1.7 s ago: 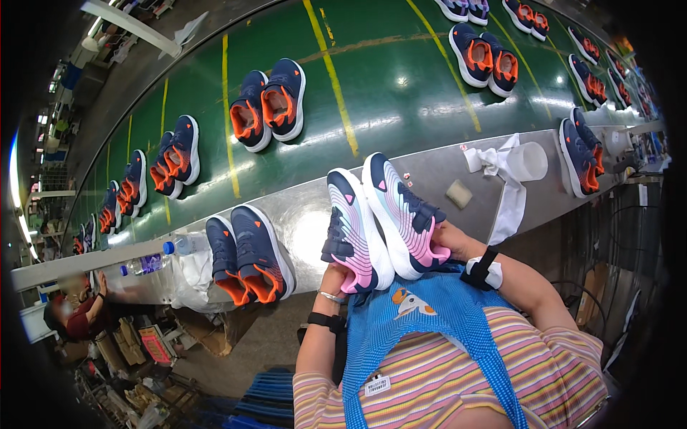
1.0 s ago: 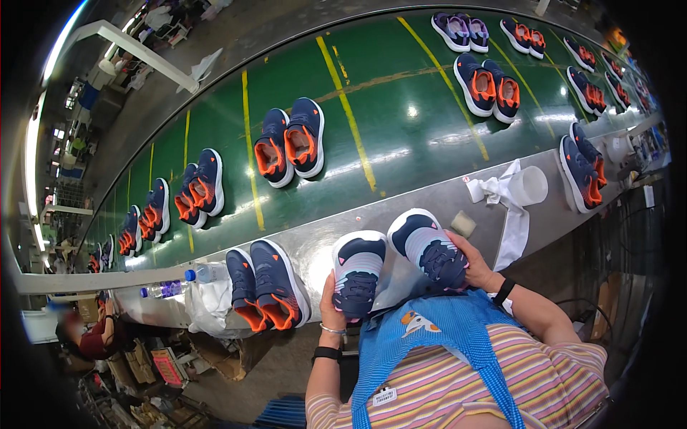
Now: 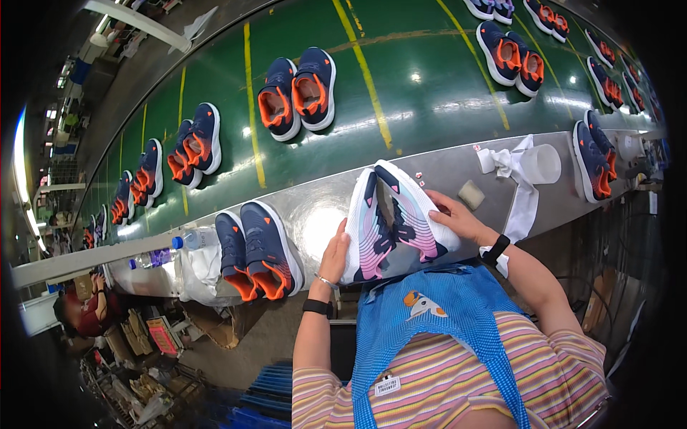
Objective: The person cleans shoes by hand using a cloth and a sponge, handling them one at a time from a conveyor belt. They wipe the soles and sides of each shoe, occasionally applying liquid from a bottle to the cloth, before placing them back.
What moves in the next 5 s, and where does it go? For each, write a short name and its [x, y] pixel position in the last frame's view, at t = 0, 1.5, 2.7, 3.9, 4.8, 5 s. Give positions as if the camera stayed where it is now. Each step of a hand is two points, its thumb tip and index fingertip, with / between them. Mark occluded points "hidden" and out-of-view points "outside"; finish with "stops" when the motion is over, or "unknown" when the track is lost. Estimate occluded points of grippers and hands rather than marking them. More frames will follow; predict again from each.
navy and pink sneaker (left shoe): [367, 228] [341, 223] [381, 73] outside stops
navy and pink sneaker (right shoe): [414, 212] [408, 201] [434, 63] outside stops
navy and orange sneaker (left shoe): [279, 100] [279, 100] [279, 100] [318, 236] [316, 248] [306, 251]
navy and orange sneaker (right shoe): [315, 89] [315, 89] [315, 89] [363, 215] [384, 227] [383, 231]
left hand: [343, 235]/[342, 222] [316, 217]/[338, 204] [329, 173]/[309, 153] [318, 263]/[316, 245] [314, 267]/[305, 245] [306, 271]/[291, 246]
right hand: [429, 214]/[423, 194] [431, 170]/[403, 171] [418, 124]/[416, 105] [391, 237]/[382, 219] [410, 245]/[403, 214] [413, 250]/[409, 213]

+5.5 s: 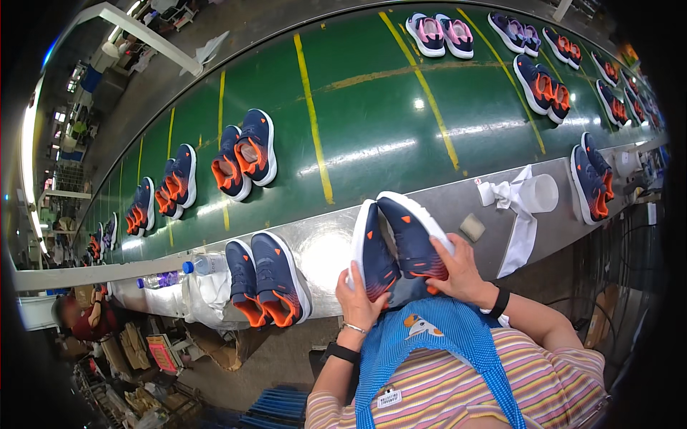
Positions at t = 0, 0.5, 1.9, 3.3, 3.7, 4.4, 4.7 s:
navy and orange sneaker (left shoe): [375, 252] [363, 261] [365, 238] [426, 94] stops
navy and orange sneaker (right shoe): [416, 236] [417, 242] [405, 219] [462, 93] stops
navy and orange sneaker (left shoe): [231, 163] [231, 163] [231, 163] [321, 232] [331, 267] [351, 274] [348, 283]
navy and orange sneaker (right shoe): [257, 148] [257, 148] [257, 148] [369, 227] [371, 252] [397, 261] [402, 265]
left hand: [378, 292]/[348, 262] [348, 263]/[342, 251] [339, 251]/[350, 247] [368, 298]/[360, 279] [334, 287]/[323, 271] [339, 278]/[355, 270] [328, 275]/[343, 268]
right hand: [435, 278]/[438, 238] [431, 244]/[428, 222] [436, 228]/[429, 220] [395, 267]/[403, 227] [395, 281]/[400, 247] [411, 271]/[401, 263] [417, 271]/[406, 267]

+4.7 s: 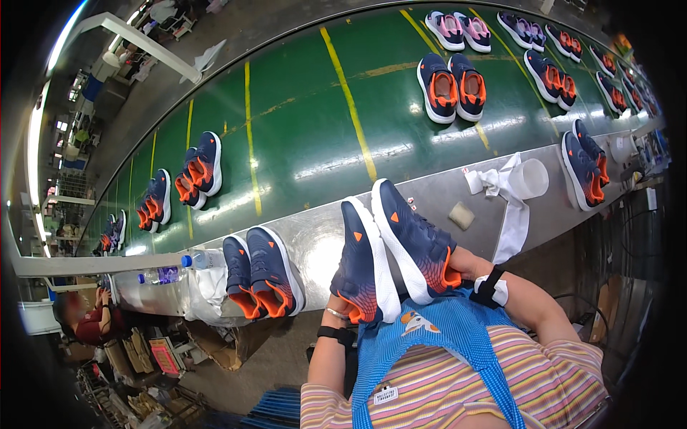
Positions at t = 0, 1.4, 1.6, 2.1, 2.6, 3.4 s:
navy and orange sneaker (left shoe): [365, 263] [337, 268] [333, 255] [343, 255] [333, 250] [327, 245]
navy and orange sneaker (right shoe): [415, 241] [414, 229] [399, 225] [392, 229] [390, 217] [391, 211]
left hand: [343, 259]/[356, 252] [328, 290]/[313, 263] [339, 288]/[315, 259] [328, 255]/[324, 244] [306, 238]/[322, 238] [296, 238]/[321, 227]
right hand: [428, 251]/[417, 248] [444, 243]/[440, 214] [429, 251]/[431, 213] [402, 230]/[398, 203] [398, 203]/[399, 189] [407, 190]/[395, 189]

